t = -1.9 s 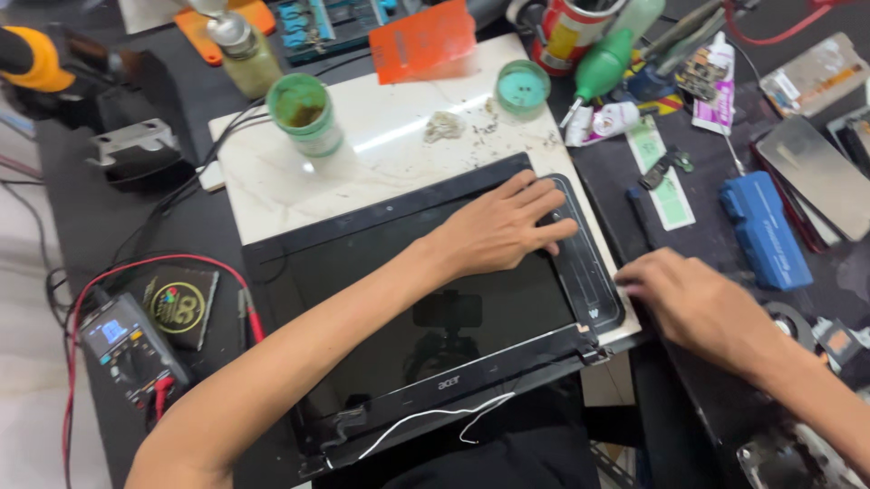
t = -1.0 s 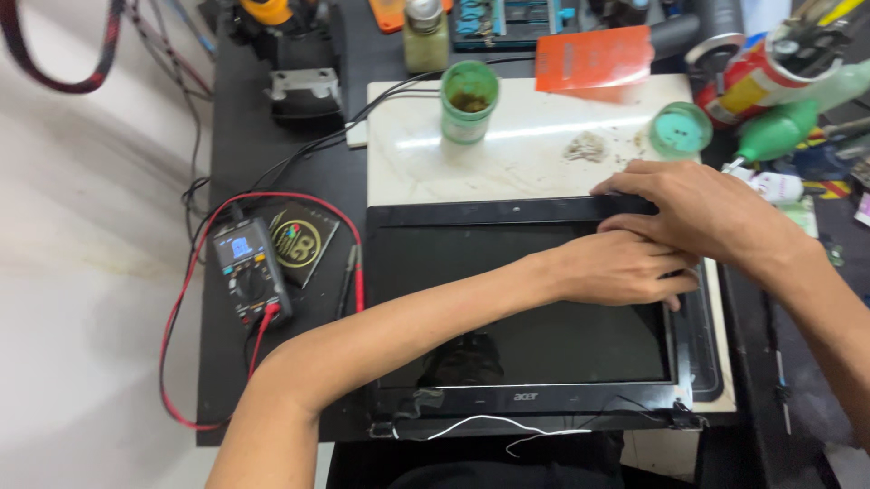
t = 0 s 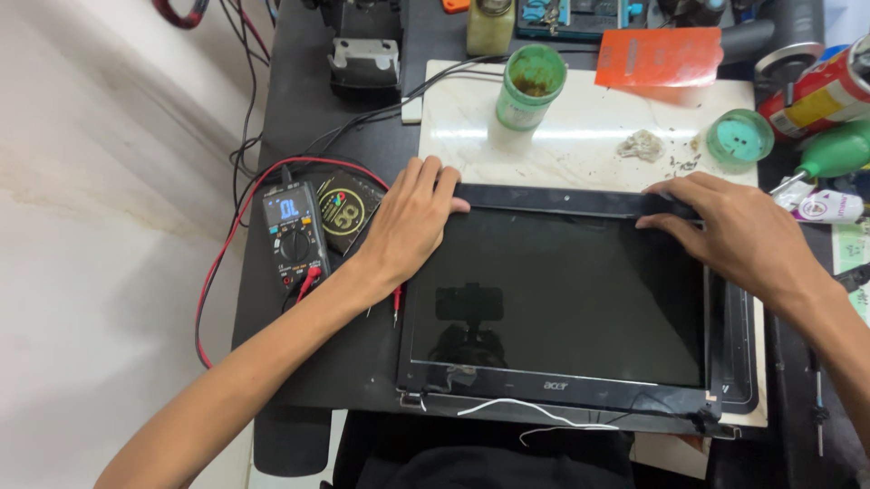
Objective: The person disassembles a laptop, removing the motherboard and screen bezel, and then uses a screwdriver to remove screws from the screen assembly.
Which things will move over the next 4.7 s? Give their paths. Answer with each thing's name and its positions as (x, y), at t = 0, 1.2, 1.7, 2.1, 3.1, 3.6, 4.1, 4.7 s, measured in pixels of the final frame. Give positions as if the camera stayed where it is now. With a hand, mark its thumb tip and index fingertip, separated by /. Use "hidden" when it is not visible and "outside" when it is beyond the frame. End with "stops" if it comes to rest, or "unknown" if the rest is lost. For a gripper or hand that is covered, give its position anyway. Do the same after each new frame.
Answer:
black laptop screen bezel: (560, 299) (586, 265) (575, 258) (571, 265) (567, 267) (568, 270) (570, 274) (568, 263)
laptop LCD screen assembly: (560, 296) (578, 268) (561, 260) (562, 264) stops
left hand: (462, 203)/(452, 184) (580, 380)/(603, 336) (599, 380)/(628, 342) (545, 370)/(546, 325) (470, 375)/(498, 325) (431, 364)/(459, 317) (449, 362)/(458, 315) (445, 354)/(455, 317)
right hand: (650, 229)/(657, 193) (679, 199)/(699, 164) (678, 192)/(702, 161) (668, 197)/(689, 164) (675, 197)/(697, 164) (668, 199)/(689, 163) (667, 200)/(685, 168) (668, 194)/(687, 161)

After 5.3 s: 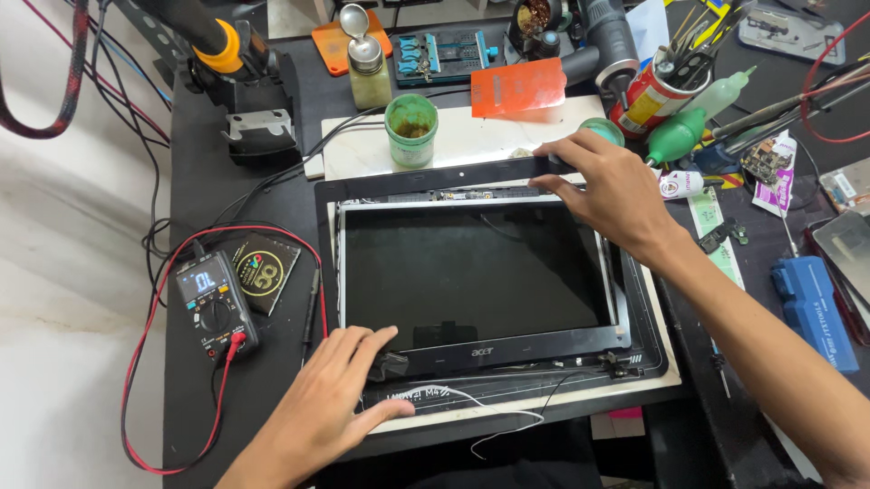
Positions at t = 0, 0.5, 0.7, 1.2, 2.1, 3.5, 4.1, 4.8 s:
black laptop screen bezel: (470, 265) (464, 246) (465, 237) (483, 205) (525, 266) (631, 357) outside outside
laptop LCD screen assembly: (473, 283) (815, 333) stops
left hand: (403, 403)/(388, 332) (338, 333)/(303, 275) (336, 331)/(313, 277) (342, 297)/(340, 289) (337, 187)/(357, 183) (648, 186)/(653, 202) outside outside
right hand: (535, 185)/(543, 154) (531, 149)/(533, 119) (532, 143)/(535, 109) (643, 124)/(681, 66) (709, 426)/(682, 404) outside outside outside

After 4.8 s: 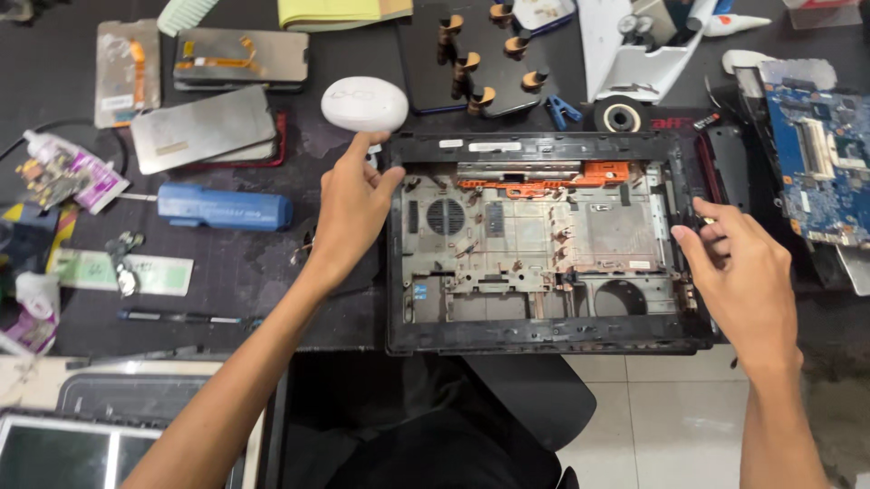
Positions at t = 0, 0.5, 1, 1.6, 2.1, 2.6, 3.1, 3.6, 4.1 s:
black laptop screen bezel: (546, 240) (546, 229) (538, 226) (532, 249) (539, 247) (527, 251) (578, 242) (555, 245) (555, 245)
laptop cooling fan with copper heatsink: (310, 244) (310, 244) (310, 244) (310, 244) (310, 244) (310, 244) (310, 244) (350, 231) (380, 262)
laptop bottom chassis: (544, 242) (544, 242) (554, 231) (557, 244) (545, 250) (535, 251) (579, 242) (554, 246) (554, 246)
left hand: (400, 171)/(387, 134) (410, 216)/(393, 168) (418, 213)/(400, 172) (428, 305)/(403, 250) (427, 342)/(386, 270) (423, 318)/(391, 264) (406, 290)/(377, 239) (350, 302)/(339, 210) (378, 361)/(357, 244)
right hand: (680, 235)/(703, 202) (700, 268)/(722, 216) (701, 274)/(723, 221) (714, 267)/(740, 234) (703, 290)/(726, 247) (704, 263)/(726, 237) (716, 255)/(709, 273) (725, 253)/(777, 226) unknown

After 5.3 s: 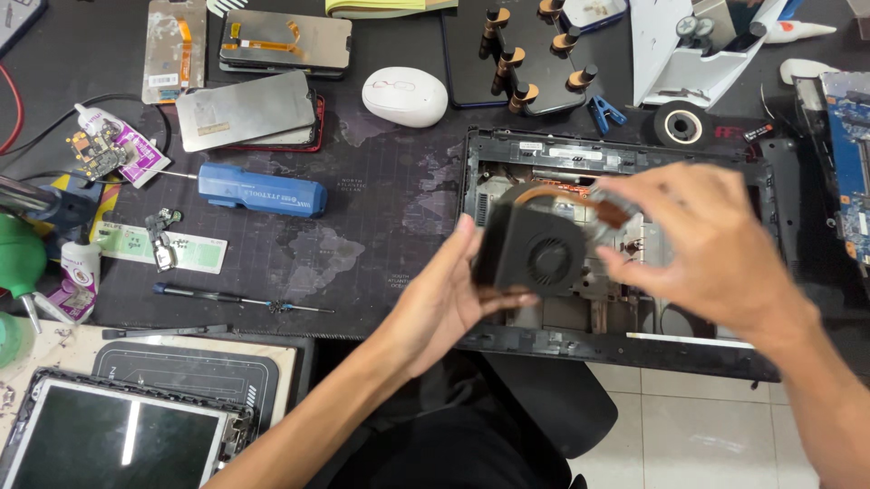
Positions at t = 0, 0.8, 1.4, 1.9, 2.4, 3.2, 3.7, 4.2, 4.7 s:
laptop cooling fan with copper heatsink: (551, 242) (574, 252) (550, 223) (549, 222) (530, 235) stops
left hand: (462, 219)/(522, 227) (532, 255)/(535, 230) (509, 200)/(504, 220) (464, 182)/(473, 170) (478, 210)/(460, 180) (493, 230)/(462, 177) (492, 236)/(461, 173) (487, 230)/(458, 169) (487, 231)/(463, 172)
right hand: (606, 259)/(609, 184) (645, 286)/(627, 241) (602, 298)/(606, 219) (589, 293)/(588, 233) (564, 297)/(560, 243) (573, 298)/(569, 241) (585, 274)/(573, 232) (594, 308)/(593, 260) (581, 310)/(576, 236)

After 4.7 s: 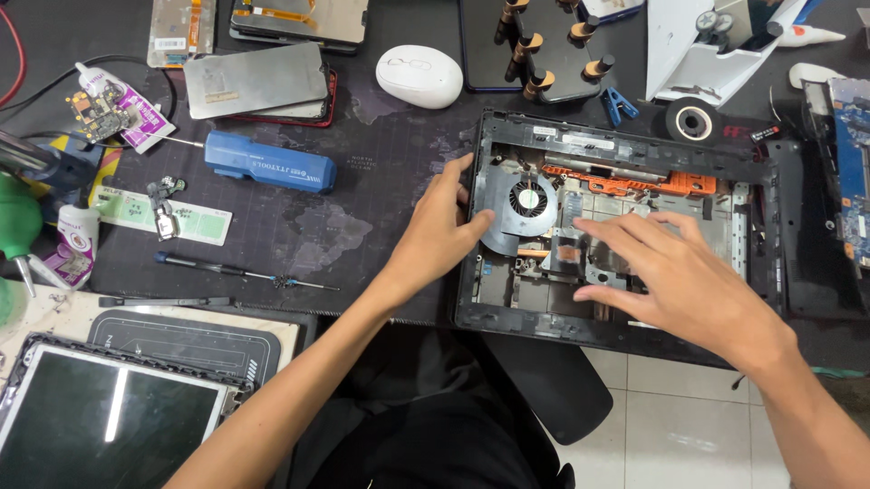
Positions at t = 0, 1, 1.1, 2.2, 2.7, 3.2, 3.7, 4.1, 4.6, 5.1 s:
laptop cooling fan with copper heatsink: (533, 224) (529, 223) (530, 222) (535, 221) (537, 221) (535, 222) (518, 259) (518, 259) hidden hidden
thin black pry tool: (166, 302) (166, 302) (166, 302) (166, 302) (166, 302) (166, 302) (166, 302) (166, 302) (139, 321) (104, 260)
left hand: (490, 219)/(469, 157) (500, 224)/(471, 158) (504, 221)/(471, 155) (503, 216)/(470, 155) (502, 218)/(468, 154) (502, 220)/(469, 155) (464, 237)/(450, 196) (209, 405)/(194, 407) outside outside
right hand: (581, 303)/(581, 228) (564, 282)/(561, 229) (568, 281)/(561, 227) (603, 302)/(616, 270) (602, 306)/(613, 278) (605, 304)/(613, 275) (581, 270)/(568, 240) (372, 255)/(372, 237) (109, 397)/(76, 375) (57, 368)/(30, 353)

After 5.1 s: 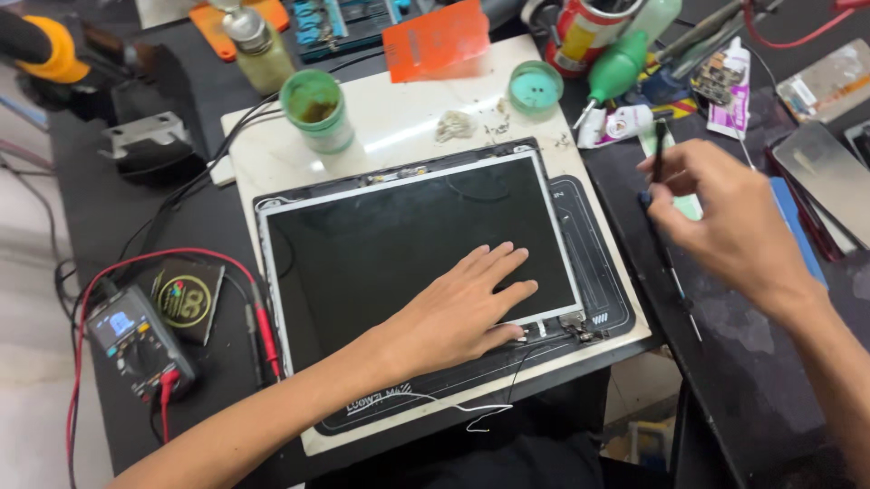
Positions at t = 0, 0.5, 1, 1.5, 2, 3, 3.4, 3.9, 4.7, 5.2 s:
thin black pry tool: (658, 153) (705, 29) hidden hidden hidden hidden hidden hidden hidden hidden
blue and black precision screwdriver: (669, 265) (669, 265) (669, 265) (669, 265) (666, 261) (652, 325) (636, 339) (629, 321) (627, 345) (622, 338)
left hand: (517, 335)/(530, 285) (462, 366)/(490, 302) (465, 360)/(488, 299) (473, 356)/(478, 304) (478, 368)/(479, 321) (547, 334)/(558, 311) (565, 334)/(569, 318) stops
right hand: (654, 194)/(656, 172) (690, 60)/outside outside (646, 192)/(663, 172) (657, 266)/(664, 229) (636, 335)/(715, 334) (619, 356)/(709, 339) (656, 349)/(692, 328) (640, 380)/(683, 350) (642, 373)/(677, 347)

